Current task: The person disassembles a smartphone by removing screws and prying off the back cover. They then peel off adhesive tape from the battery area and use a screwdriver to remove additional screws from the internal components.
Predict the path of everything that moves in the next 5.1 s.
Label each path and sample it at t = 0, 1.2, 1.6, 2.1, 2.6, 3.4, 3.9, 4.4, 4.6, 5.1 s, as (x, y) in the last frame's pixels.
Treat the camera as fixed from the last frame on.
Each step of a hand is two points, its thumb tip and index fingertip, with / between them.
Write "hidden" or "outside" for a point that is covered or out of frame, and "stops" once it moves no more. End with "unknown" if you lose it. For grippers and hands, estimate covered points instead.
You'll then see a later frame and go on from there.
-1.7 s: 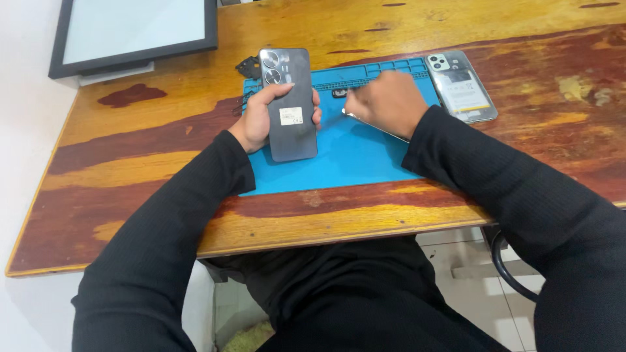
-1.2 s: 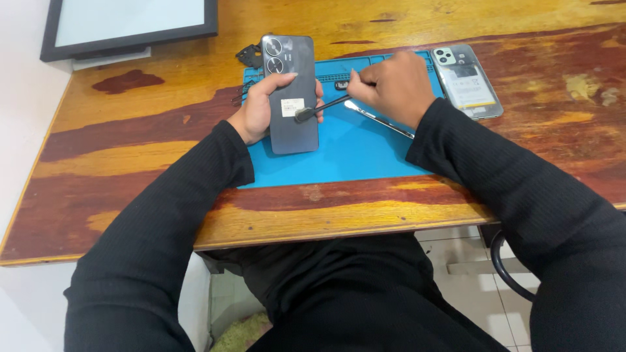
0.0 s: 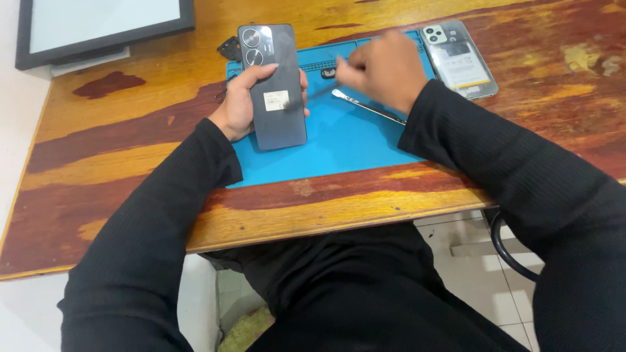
black smartphone body: (274, 87) (273, 88) (275, 90) (274, 91) (285, 99) (287, 106) stops
dark phone back cover with white sticker: (274, 87) (273, 88) (275, 90) (274, 91) (285, 99) (287, 106) stops
small black cleaning brush: hidden (332, 77) (342, 112) (340, 77) (341, 100) (348, 79) (347, 70) (337, 92) (349, 66) (349, 89)
left hand: (270, 64)/(302, 83) (268, 64)/(302, 84) (270, 65)/(305, 86) (269, 64)/(307, 85) (283, 69)/(318, 80) (288, 76)/(320, 91) stops
right hand: (335, 64)/(356, 77) (340, 56)/(357, 68) (339, 83)/(357, 86) (349, 53)/(366, 66) (351, 70)/(363, 81) (355, 54)/(378, 72) (360, 45)/(377, 66) (351, 64)/(367, 77) (366, 36)/(381, 61) (367, 56)/(387, 74)

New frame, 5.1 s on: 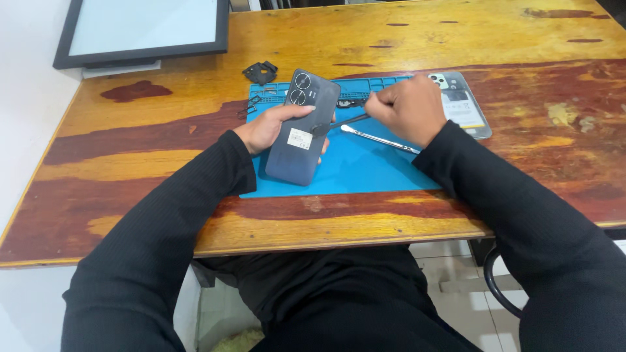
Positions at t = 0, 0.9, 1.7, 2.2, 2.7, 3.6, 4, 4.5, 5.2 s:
small black cleaning brush: (357, 118) (366, 94) (363, 95) (361, 104) (364, 92) (340, 130) (336, 135) (330, 137) (342, 108)
left hand: (308, 105)/(331, 120) (306, 109)/(328, 124) (307, 111)/(328, 125) (308, 114)/(328, 127) (309, 115)/(328, 128) (283, 78)/(323, 112) (266, 71)/(324, 110) stops
right hand: (375, 93)/(391, 110) (380, 76)/(390, 91) (377, 73)/(383, 89) (378, 81)/(391, 103) (381, 71)/(390, 96) (354, 106)/(366, 126) (342, 117)/(352, 133) (342, 118)/(352, 133) (357, 88)/(370, 109)

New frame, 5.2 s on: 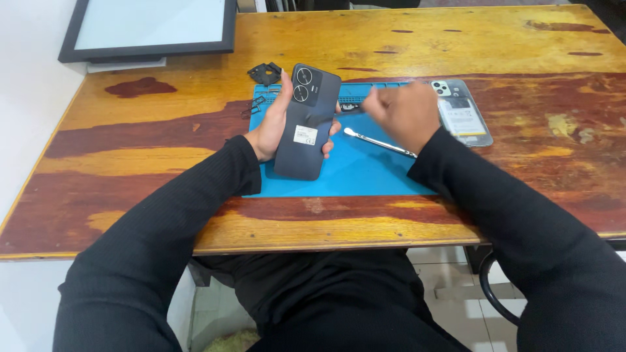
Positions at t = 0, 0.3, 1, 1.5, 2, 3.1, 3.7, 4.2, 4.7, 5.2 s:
black smartphone body: (307, 122) (308, 121) (310, 121) (312, 122) (315, 121) (319, 126) (308, 147) stops
small black cleaning brush: (352, 110) (342, 120) (359, 106) (344, 121) (338, 141) (398, 83) (373, 107) (377, 117) (376, 122) (380, 123)
left hand: (280, 71)/(336, 109) (282, 71)/(338, 109) (282, 69)/(341, 108) (285, 71)/(342, 109) (287, 74)/(345, 109) (334, 147)/(335, 101) (328, 180)/(331, 125) (328, 177)/(327, 126) (328, 176)/(325, 122) (315, 172)/(321, 129)
right hand: (368, 92)/(379, 113) (360, 101)/(373, 122) (376, 84)/(385, 106) (363, 98)/(373, 118) (352, 116)/(367, 131) (422, 63)/(434, 89) (377, 99)/(405, 119) (380, 117)/(415, 128) (381, 121)/(402, 131) (383, 125)/(406, 135)

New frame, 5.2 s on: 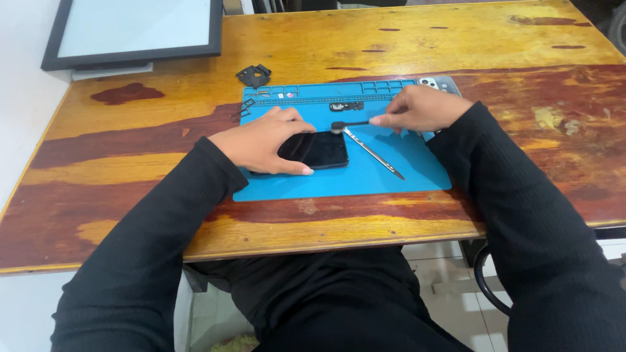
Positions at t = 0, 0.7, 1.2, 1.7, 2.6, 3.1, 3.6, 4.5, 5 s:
small black cleaning brush: (371, 122) (365, 118) (361, 120) (359, 137) (332, 155) (309, 139) (295, 139) (292, 159) (297, 151)
silver metal pry tool: (374, 154) (390, 132) (371, 132) stops
left hand: (308, 175)/(312, 130) (304, 174)/(306, 131) (305, 175)/(311, 131) (263, 182)/(269, 135) (253, 182)/(260, 133) (259, 176)/(261, 130) (268, 140)/(266, 133) (268, 159)/(269, 153) (250, 123)/(260, 114)
right hand: (374, 124)/(397, 133) (382, 134)/(391, 127) (365, 117)/(400, 132) (365, 134)/(386, 144) (337, 151)/(364, 162) (326, 149)/(320, 133) (322, 150)/(299, 133) (323, 164)/(310, 160) (324, 160)/(305, 149)

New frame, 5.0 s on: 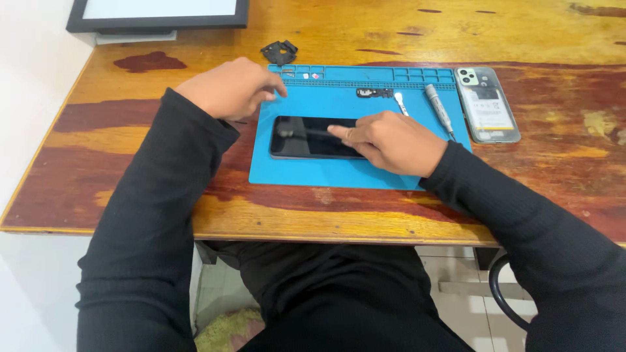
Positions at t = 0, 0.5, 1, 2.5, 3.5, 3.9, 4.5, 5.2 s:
small black cleaning brush: (324, 133) (334, 117) (333, 136) (359, 128) (373, 119) (376, 133) (387, 124) (395, 129)
left hand: (276, 99)/(287, 89) (266, 145)/(278, 105) (270, 157)/(284, 109) stops
right hand: (352, 145)/(332, 131) (360, 131)/(343, 119) (361, 144)/(360, 144) (382, 134)/(362, 123) (403, 125)/(385, 114) (403, 136)/(385, 128) (411, 129)/(399, 121) (422, 133)/(413, 126)

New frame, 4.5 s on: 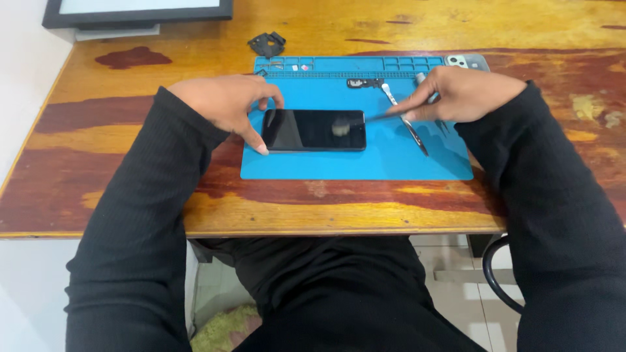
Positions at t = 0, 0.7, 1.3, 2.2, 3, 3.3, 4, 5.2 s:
black smartphone body: (314, 130) (315, 132) (316, 132) (320, 105) (274, 66) (277, 65) (281, 105) (283, 123)
dark phone back cover with white sticker: hidden hidden hidden (320, 136) (316, 137) (323, 133) (341, 123) (341, 117)
small black cleaning brush: (379, 117) (388, 123) (400, 128) (380, 100) (344, 108) (353, 103) (350, 99) (357, 65)
left hand: (261, 152)/(277, 105) (263, 154)/(278, 106) (264, 153)/(278, 107) (326, 125)/(322, 94) (277, 23)/(292, 38) (284, 39)/(289, 43) (283, 96)/(282, 89) (286, 136)/(292, 86)
right hand: (404, 121)/(391, 114) (415, 126)/(406, 119) (428, 126)/(416, 121) (386, 111)/(382, 96) (349, 161)/(346, 126) (380, 122)/(356, 115) (377, 91)/(370, 96) (380, 93)/(372, 85)

